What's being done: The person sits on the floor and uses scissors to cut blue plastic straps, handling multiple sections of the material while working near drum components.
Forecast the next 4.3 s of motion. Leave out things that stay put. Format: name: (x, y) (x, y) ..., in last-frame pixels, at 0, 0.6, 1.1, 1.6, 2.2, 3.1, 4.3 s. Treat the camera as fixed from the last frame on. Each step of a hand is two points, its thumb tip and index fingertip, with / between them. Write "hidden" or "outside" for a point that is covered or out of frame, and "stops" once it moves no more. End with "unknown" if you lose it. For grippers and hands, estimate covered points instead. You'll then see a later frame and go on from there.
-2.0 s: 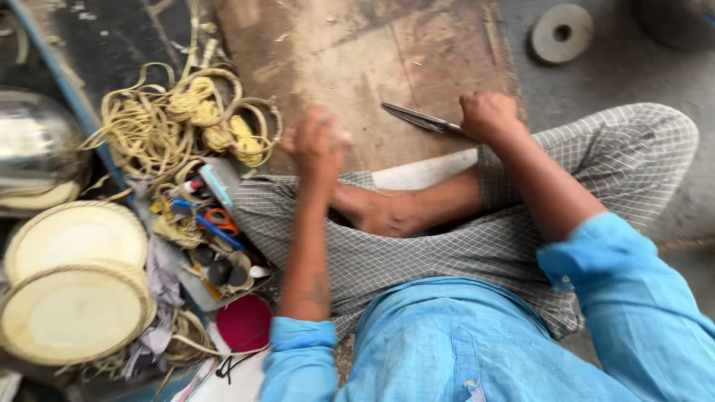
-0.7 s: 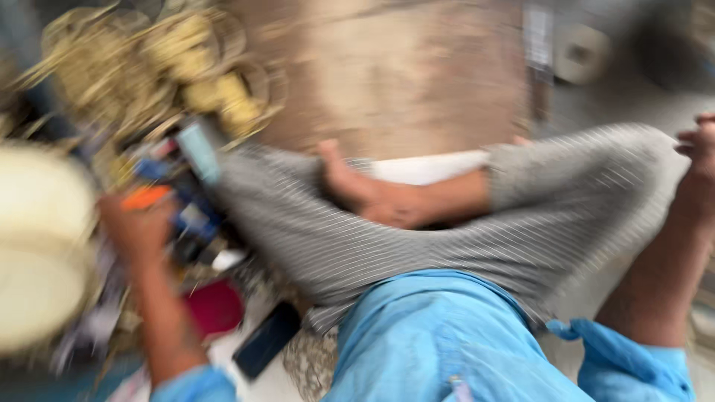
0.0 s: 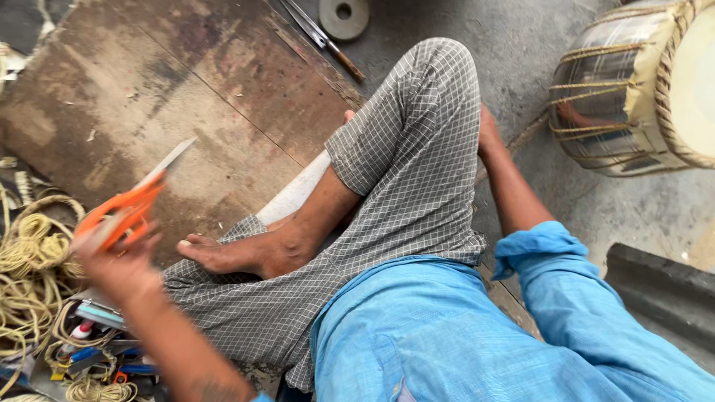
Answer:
orange-handled scissors: (132, 203) (198, 204) stops
bundle of blue plastic strap: hidden (216, 139) (180, 180) (204, 195) (195, 194) (178, 202) (204, 229)
left hand: (101, 231)/(102, 216) (183, 208)/(148, 213) (221, 204)/(153, 201) (199, 219)/(221, 197) (187, 223)/(208, 195) (152, 225)/(179, 192) (203, 259)/(174, 232)
right hand: (458, 109)/(458, 99) (260, 144)/(234, 107) (282, 215)/(293, 191) (228, 192)/(219, 176) (215, 193)/(208, 181) (223, 178)/(217, 167) outside

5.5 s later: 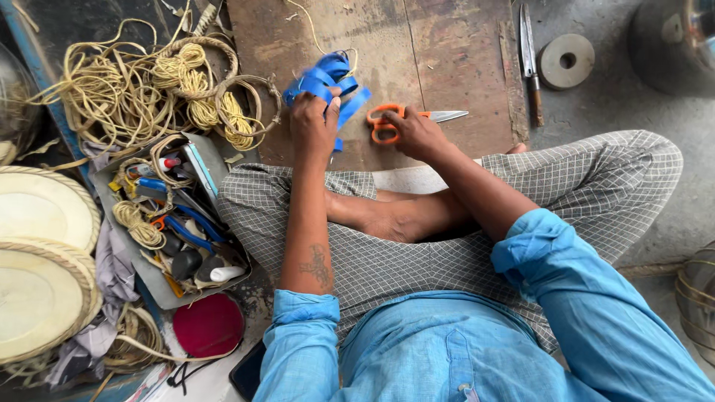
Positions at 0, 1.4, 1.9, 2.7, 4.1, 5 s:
orange-handled scissors: (411, 118) (428, 101) (448, 91) (417, 151) (437, 121) (476, 63)
short curled piece of blue strap: hidden hidden hidden hidden (400, 15) outside
left hand: (340, 97)/(333, 103) (374, 131)/(359, 126) (363, 119)/(358, 112) (373, 95)/(376, 87) (400, 122)/(401, 134) (399, 123)/(397, 133)
right hand: (399, 143)/(389, 118) (426, 130)/(442, 117) (444, 131)/(437, 120) (424, 179)/(412, 175) (422, 148)/(435, 139) (485, 97)/(496, 83)

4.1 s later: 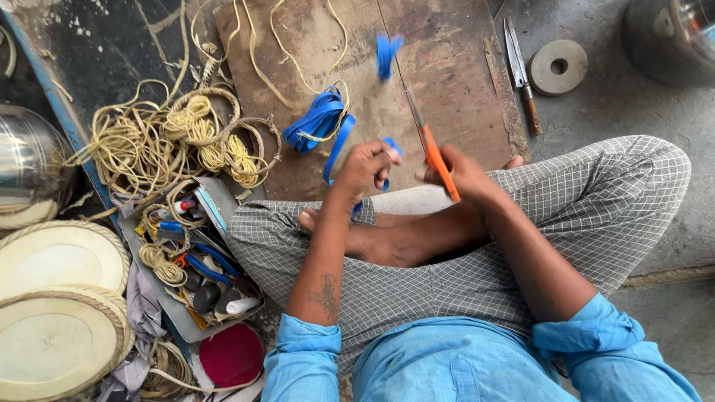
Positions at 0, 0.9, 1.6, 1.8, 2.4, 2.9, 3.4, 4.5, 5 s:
orange-handled scissors: (431, 147) (469, 86) (455, 114) stops
bundle of blue plastic strap: (317, 122) (319, 124) (315, 121) (315, 130) (317, 119) (309, 126) (288, 144) (322, 139) (308, 119)
short curled piece of blue strap: (387, 55) outside stops
loose length of pale yellow cord: (299, 65) (299, 65) (294, 49) (264, 6) outside stops
left hand: (395, 152)/(397, 163) (393, 153)/(393, 162) (427, 196)/(426, 194) (428, 194)/(426, 193) (427, 185)/(425, 187) (414, 178)/(410, 170) (388, 183)/(379, 177) (261, 76)/(247, 53) unknown
right hand: (419, 175)/(432, 165) (481, 118)/(491, 104) (350, 97)/(345, 77) (364, 46)/(362, 47) (310, 15)/(311, 14) (343, 70)/(347, 66) (394, 168)/(390, 166) (442, 148)/(441, 140) (442, 136)/(439, 128)

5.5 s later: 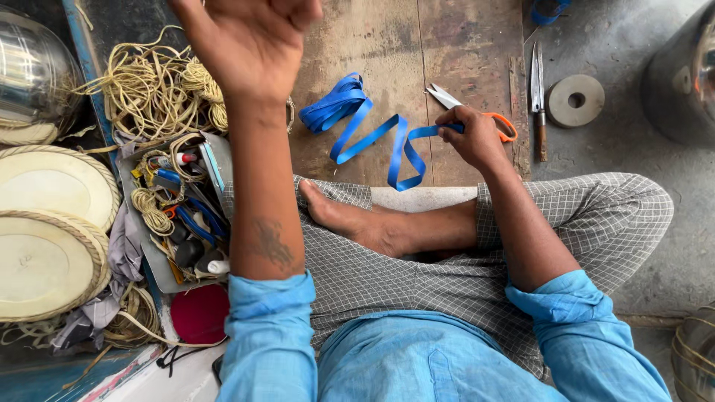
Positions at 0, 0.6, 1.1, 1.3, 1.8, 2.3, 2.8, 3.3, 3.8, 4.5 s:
bundle of blue plastic strap: (335, 106) (341, 112) (340, 114) (339, 113) (340, 114) (350, 113) (369, 120) (354, 113) (355, 107) (353, 107)
left hand: outside (413, 158)/(416, 150) (416, 163)/(419, 153) (414, 161)/(413, 154) (400, 135)/(400, 131) outside (418, 103)/(423, 65) (411, 140)/(413, 136) (398, 69)/(387, 16) (431, 138)/(421, 139)
right hand: (441, 136)/(443, 126) (437, 133)/(438, 127) (452, 117)/(446, 124) (477, 101)/(470, 107) (439, 151)/(431, 145) (446, 141)/(442, 140) (437, 139)/(435, 136) (437, 144)/(443, 149) (450, 134)/(453, 138) (439, 137)/(442, 135)

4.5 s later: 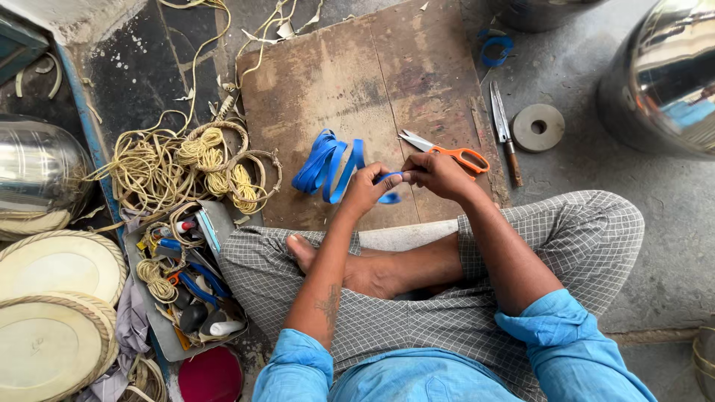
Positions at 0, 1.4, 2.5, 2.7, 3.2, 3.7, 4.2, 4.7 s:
bundle of blue plastic strap: (322, 163) (279, 174) (305, 140) (319, 130) (328, 153) (335, 147) (301, 127) (293, 136)
left hand: (399, 180)/(391, 181) (253, 154)/(261, 158) (323, 163)/(294, 127) (327, 158)/(296, 127) (329, 173)/(313, 133) (326, 172)/(318, 136) (310, 150)/(292, 127) (293, 155)/(270, 140)
right hand: (405, 179)/(409, 176) (595, 81)/(586, 88) (481, 123)/(488, 107) (414, 155)/(415, 141) (366, 185)/(365, 160) (362, 183)/(370, 173) (398, 148)/(401, 135) (389, 228)/(391, 225)

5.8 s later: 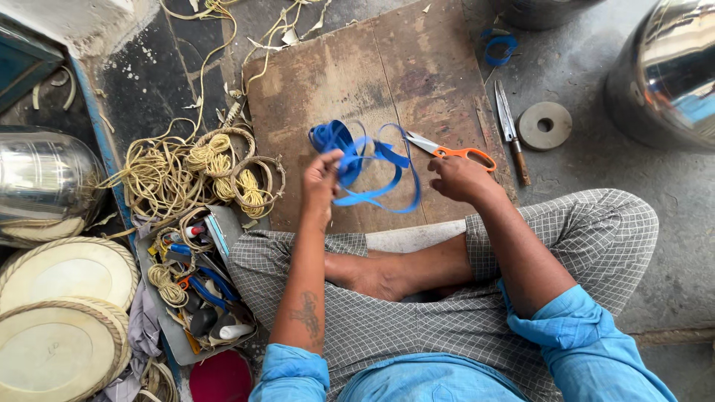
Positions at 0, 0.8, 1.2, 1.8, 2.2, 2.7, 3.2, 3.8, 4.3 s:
bundle of blue plastic strap: (341, 153) (347, 154) (341, 151) (349, 155) (351, 152) (349, 153) (349, 158) (347, 148) (352, 144)
left hand: (340, 160)/(339, 151) (353, 179)/(350, 176) (348, 176)/(345, 171) (359, 189)/(357, 184) (356, 176)/(350, 168) (359, 169)/(356, 171) (360, 171)/(355, 167) (342, 149)/(338, 144) (354, 145)/(349, 131)
right hand: (434, 185)/(433, 170) (411, 177)/(415, 112) (409, 207)/(395, 128) (431, 170)/(424, 143) (430, 185)/(426, 167) (430, 189)/(427, 170) (432, 189)/(429, 173) (475, 158)/(478, 151) (376, 215)/(371, 182)

